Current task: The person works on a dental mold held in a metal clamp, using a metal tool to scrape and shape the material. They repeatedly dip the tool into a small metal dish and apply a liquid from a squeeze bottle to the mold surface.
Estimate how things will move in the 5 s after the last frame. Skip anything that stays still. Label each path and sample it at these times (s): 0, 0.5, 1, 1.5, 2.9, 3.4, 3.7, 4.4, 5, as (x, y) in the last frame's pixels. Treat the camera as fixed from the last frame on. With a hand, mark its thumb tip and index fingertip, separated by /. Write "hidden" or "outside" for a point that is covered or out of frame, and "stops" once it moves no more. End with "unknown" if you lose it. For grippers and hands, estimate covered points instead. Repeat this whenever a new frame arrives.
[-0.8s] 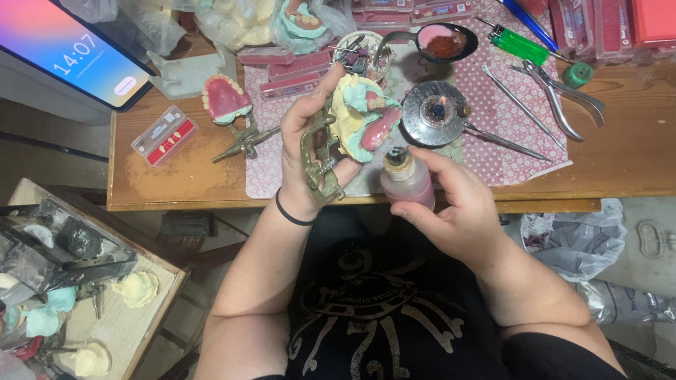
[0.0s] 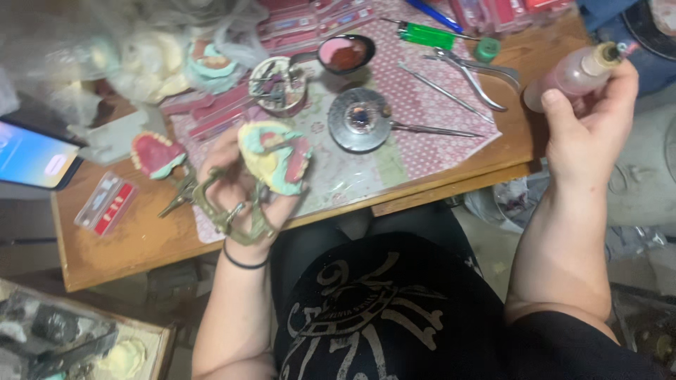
dental mold in metal clamp: (262, 174) (284, 177) stops
squeeze bottle with pink liquid: (570, 77) (544, 94) stops
thin metal carving tool: (444, 92) (445, 83) (448, 128) (376, 173) (374, 169) (374, 174) (375, 174) (376, 169) (377, 165)
left hand: (253, 165)/(242, 141) (311, 192)/(267, 166) (307, 189)/(265, 169) stops
right hand: (547, 90)/(595, 58) (481, 106)/(479, 100) (453, 125)/(451, 129) (326, 169)/(338, 170) (326, 174)/(337, 176) (326, 172)/(333, 175) (326, 171)/(334, 175) (327, 167)/(338, 169) (328, 165)/(338, 165)

